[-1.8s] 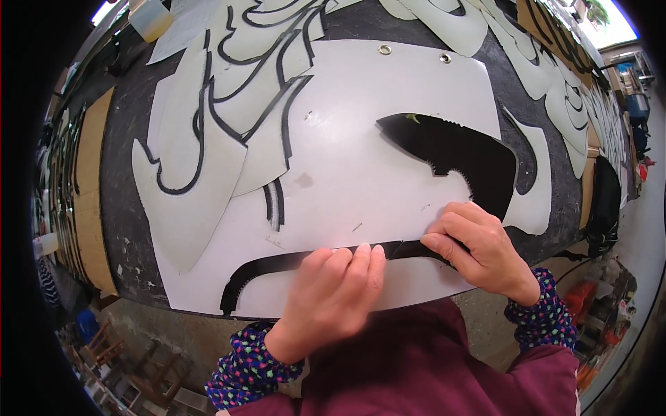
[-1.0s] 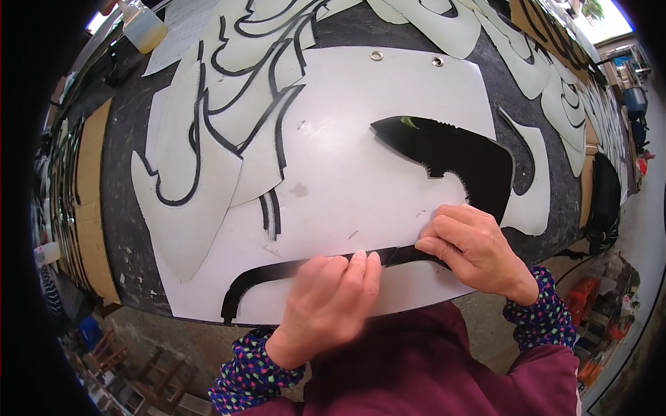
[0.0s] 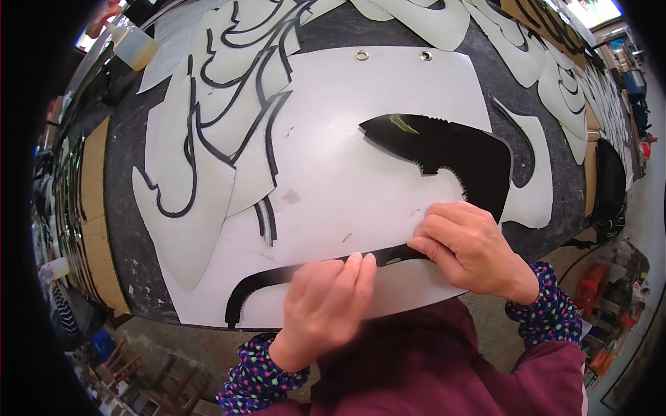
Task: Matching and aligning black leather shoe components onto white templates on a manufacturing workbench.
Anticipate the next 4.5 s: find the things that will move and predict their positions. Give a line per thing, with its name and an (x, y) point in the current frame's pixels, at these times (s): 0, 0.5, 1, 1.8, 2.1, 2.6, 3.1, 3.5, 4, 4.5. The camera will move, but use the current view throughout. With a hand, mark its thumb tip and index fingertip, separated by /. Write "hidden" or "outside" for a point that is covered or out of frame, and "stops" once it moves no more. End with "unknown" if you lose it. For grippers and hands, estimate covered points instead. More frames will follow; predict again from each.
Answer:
left hand: (353, 276)/(366, 258) (356, 289)/(368, 272) (365, 303)/(384, 275) (366, 297)/(392, 267) (367, 294)/(390, 259) (368, 293)/(389, 261) (367, 294)/(388, 262) (370, 288)/(393, 257) (368, 280)/(385, 246) (355, 294)/(348, 264)
right hand: (414, 243)/(428, 243) (414, 242)/(428, 242) (413, 243)/(427, 241) (415, 244)/(428, 241) (414, 244)/(429, 240) (415, 244)/(431, 240) (417, 243)/(430, 240) (416, 242)/(431, 241) (424, 238)/(420, 220) (431, 228)/(411, 203)

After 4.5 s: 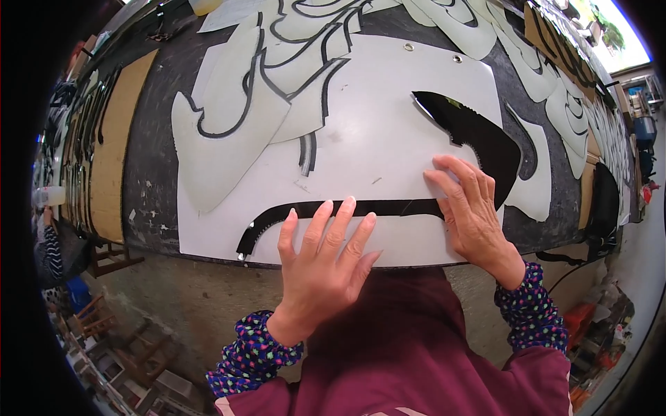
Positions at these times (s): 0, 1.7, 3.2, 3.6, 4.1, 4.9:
curved black leather strip: (314, 209) (319, 217) (338, 217) (340, 220) (340, 83) hidden
black leather shoe upper: (493, 142) (485, 142) (504, 152) (512, 149) outside hidden
left hand: (367, 250)/(368, 215) (359, 251)/(364, 220) (344, 249)/(349, 225) (342, 250)/(349, 231) (331, 233)/(336, 219) (267, 208)/(265, 193)
right hand: (443, 202)/(431, 171) (394, 136)/(392, 100) (505, 144)/(509, 126) (529, 148)/(533, 129) unknown

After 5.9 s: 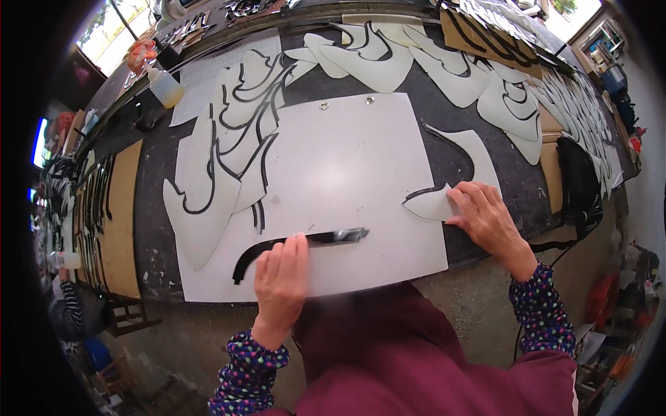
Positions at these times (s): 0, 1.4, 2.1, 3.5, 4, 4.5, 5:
curved black leather strip: (297, 240) (297, 266) (299, 274) (299, 272) stops
black leather shoe upper: (482, 179) (403, 184) (384, 175) (391, 176) stops
left hand: (288, 257)/(294, 235) (329, 266)/(337, 248) stops
right hand: (449, 221)/(452, 191) (409, 255)/(405, 237) (385, 239)/(386, 235) (381, 235)/(387, 233) stops

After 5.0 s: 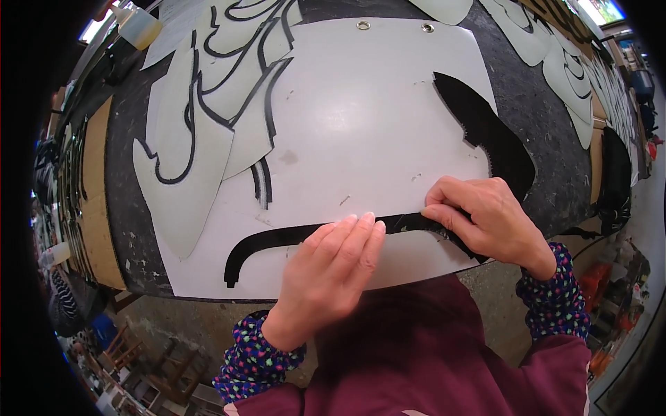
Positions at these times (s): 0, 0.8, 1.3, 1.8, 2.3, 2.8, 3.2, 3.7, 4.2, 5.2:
left hand: (359, 248)/(377, 225) (358, 250)/(381, 226) (358, 249)/(381, 226) (357, 250)/(380, 225) (358, 250)/(380, 225) (357, 250)/(380, 226) (354, 252)/(379, 226) (356, 253)/(378, 224) (355, 250)/(377, 222) (356, 247)/(401, 224)

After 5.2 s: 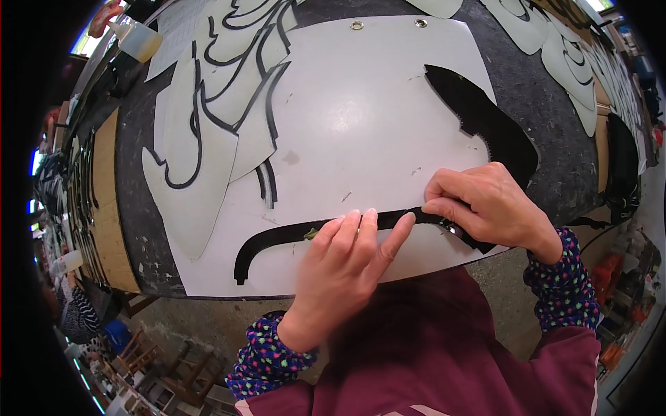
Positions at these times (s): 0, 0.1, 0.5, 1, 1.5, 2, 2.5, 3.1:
black leather shoe upper: (510, 144) (510, 143) (511, 144) (505, 138) (500, 145) (499, 143) (503, 150) (487, 123)
left hand: (362, 242)/(405, 218) (361, 242)/(404, 217) (363, 241)/(404, 216) (347, 240)/(394, 212) (337, 248)/(371, 216) (336, 250)/(373, 217) (335, 248)/(369, 217) (341, 240)/(362, 215)
right hand: (429, 205)/(441, 201) (429, 206)/(441, 202) (432, 208)/(442, 202) (454, 203)/(452, 170) (429, 203)/(414, 177) (408, 212)/(415, 181) (409, 157)/(400, 136) (471, 127)/(482, 91)

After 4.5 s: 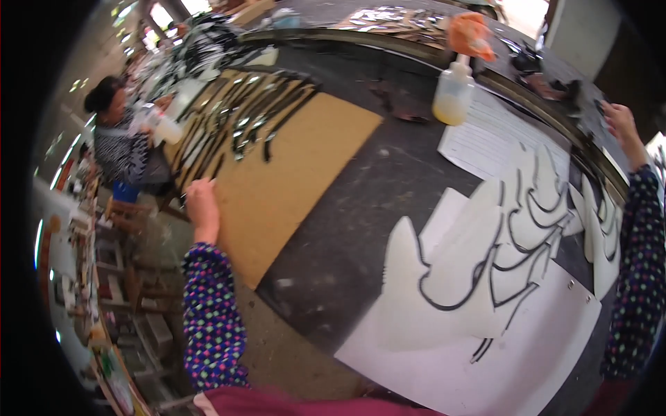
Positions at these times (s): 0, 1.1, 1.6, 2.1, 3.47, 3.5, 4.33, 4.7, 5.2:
curved black leather strip: (216, 173) (471, 388) (453, 378) (452, 380) (444, 387) stops
black leather shoe upper: hidden (627, 354) hidden (565, 387) (559, 395) stops
left hand: (227, 176)/(225, 178) (468, 399)/(487, 395) (455, 387)/(466, 386) (466, 402)/(483, 401) stops
right hand: (617, 103)/(618, 109) (612, 371)/(620, 365) unknown

